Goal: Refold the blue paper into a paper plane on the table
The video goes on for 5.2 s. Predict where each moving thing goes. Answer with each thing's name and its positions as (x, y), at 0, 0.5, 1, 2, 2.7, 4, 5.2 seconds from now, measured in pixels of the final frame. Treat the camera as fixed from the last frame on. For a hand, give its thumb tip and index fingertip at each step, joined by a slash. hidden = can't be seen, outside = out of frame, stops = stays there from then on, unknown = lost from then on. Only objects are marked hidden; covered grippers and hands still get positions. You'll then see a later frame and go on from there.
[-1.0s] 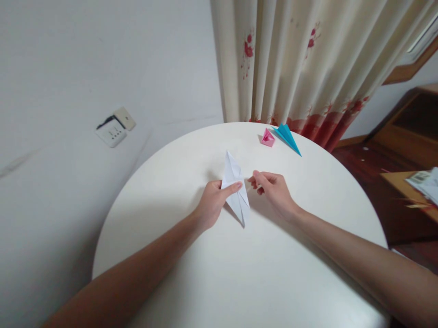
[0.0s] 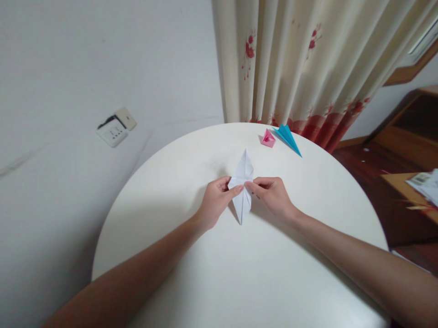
left hand: (246, 186)/(244, 184) (243, 186)/(241, 186) (241, 181)/(241, 176) (244, 187)/(237, 182) (248, 189)/(246, 189) (251, 195)/(239, 176) (245, 188)/(248, 180)
right hand: (246, 183)/(247, 192) (240, 187)/(245, 197) (244, 187)/(245, 192) (243, 187)/(247, 193) (243, 184)/(249, 195) (239, 190)/(237, 190) (246, 182)/(243, 183)

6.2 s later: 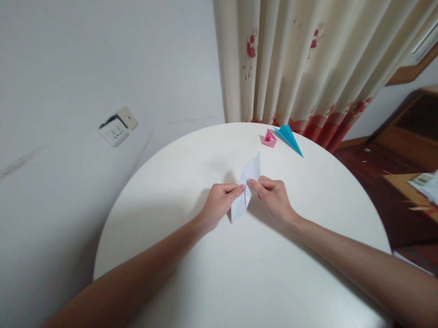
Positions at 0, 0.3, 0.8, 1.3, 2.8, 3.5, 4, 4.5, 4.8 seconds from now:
left hand: (248, 186)/(247, 198) (248, 186)/(248, 196) (253, 192)/(244, 207) (248, 189)/(246, 201) (251, 194)/(250, 202) (247, 188)/(247, 197) stops
right hand: (249, 180)/(257, 198) (247, 180)/(250, 198) (247, 185)/(247, 190) (254, 174)/(250, 181) (244, 185)/(243, 193) (245, 184)/(251, 193) stops

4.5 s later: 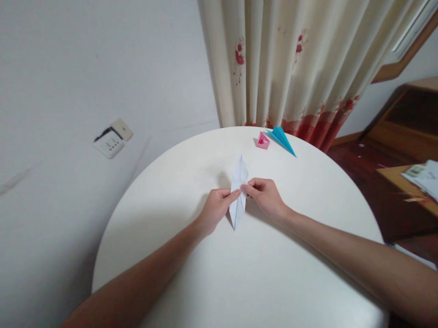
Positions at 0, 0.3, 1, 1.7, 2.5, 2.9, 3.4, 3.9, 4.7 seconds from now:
folded white origami paper: (238, 192) (238, 193) (238, 193) (239, 193) (230, 188) (235, 191) stops
left hand: (244, 191)/(245, 200) (244, 191)/(244, 200) (245, 191)/(244, 201) (244, 191)/(244, 201) (234, 186)/(236, 193) (238, 188)/(241, 196) (236, 183)/(239, 192) (239, 187)/(235, 181) (236, 189)/(231, 190)
right hand: (241, 186)/(246, 195) (241, 186)/(246, 194) (241, 186)/(246, 194) (241, 185)/(246, 194) (236, 184)/(238, 198) (231, 198)/(233, 208) (232, 198)/(235, 209) (240, 187)/(243, 193) (241, 188)/(237, 196)

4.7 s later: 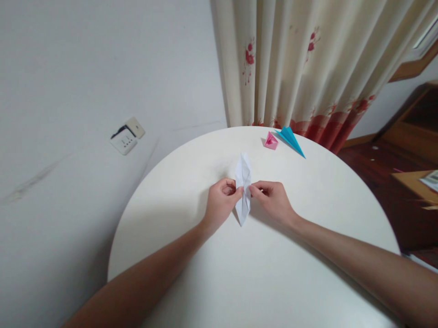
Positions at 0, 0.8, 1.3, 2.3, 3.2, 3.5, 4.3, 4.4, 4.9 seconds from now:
folded white origami paper: (243, 190) (243, 187) (251, 177) (245, 183) (246, 184) (243, 187) (246, 189) stops
left hand: (244, 188)/(239, 190) (246, 188)/(245, 189) (250, 190)/(249, 187) (245, 186)/(244, 186) (246, 186)/(247, 188) stops
right hand: (249, 188)/(246, 195) (247, 189)/(245, 194) (248, 186)/(249, 193) (249, 187)/(250, 195) (254, 181)/(250, 190) (251, 184)/(245, 187) (249, 186)/(258, 184) (250, 187)/(260, 183) (252, 188)/(252, 190)

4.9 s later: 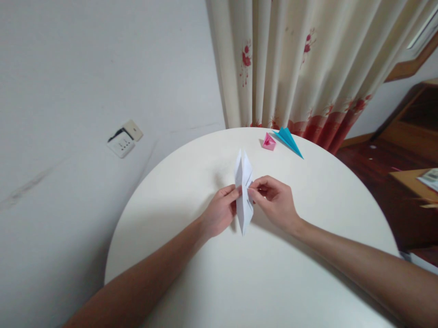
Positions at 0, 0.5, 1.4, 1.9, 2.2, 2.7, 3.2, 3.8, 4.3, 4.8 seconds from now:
folded white origami paper: (244, 192) (243, 190) (245, 195) (252, 212) (250, 207) (246, 197) (252, 206) (253, 212) (245, 195) (241, 196)
left hand: (244, 187)/(248, 192) (244, 189)/(243, 196) (251, 194)/(253, 200) (261, 209)/(257, 219) (256, 203)/(256, 213) (247, 189)/(251, 203) (254, 198)/(250, 211) (258, 203)/(245, 218) (245, 188)/(243, 201) (247, 189)/(249, 197)
right hand: (249, 190)/(250, 192) (246, 193)/(245, 195) (248, 187)/(252, 195) (260, 173)/(265, 184) (269, 163)/(262, 177) (248, 187)/(253, 196) (248, 188)/(248, 195) (263, 167)/(267, 178) (245, 189)/(253, 200) (248, 185)/(251, 198)

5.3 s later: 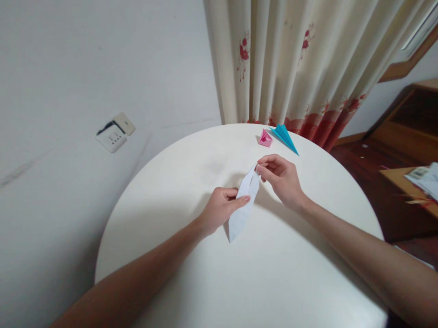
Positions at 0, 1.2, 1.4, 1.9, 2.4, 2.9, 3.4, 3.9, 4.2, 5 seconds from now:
right hand: (256, 168)/(259, 164) (257, 168)/(260, 173) (259, 167)/(259, 175) (255, 170)/(258, 166) (254, 169)/(254, 182) (257, 170)/(254, 169) (256, 170)/(256, 174) (255, 169)/(254, 173) (257, 168)/(252, 171) (257, 170)/(256, 177)

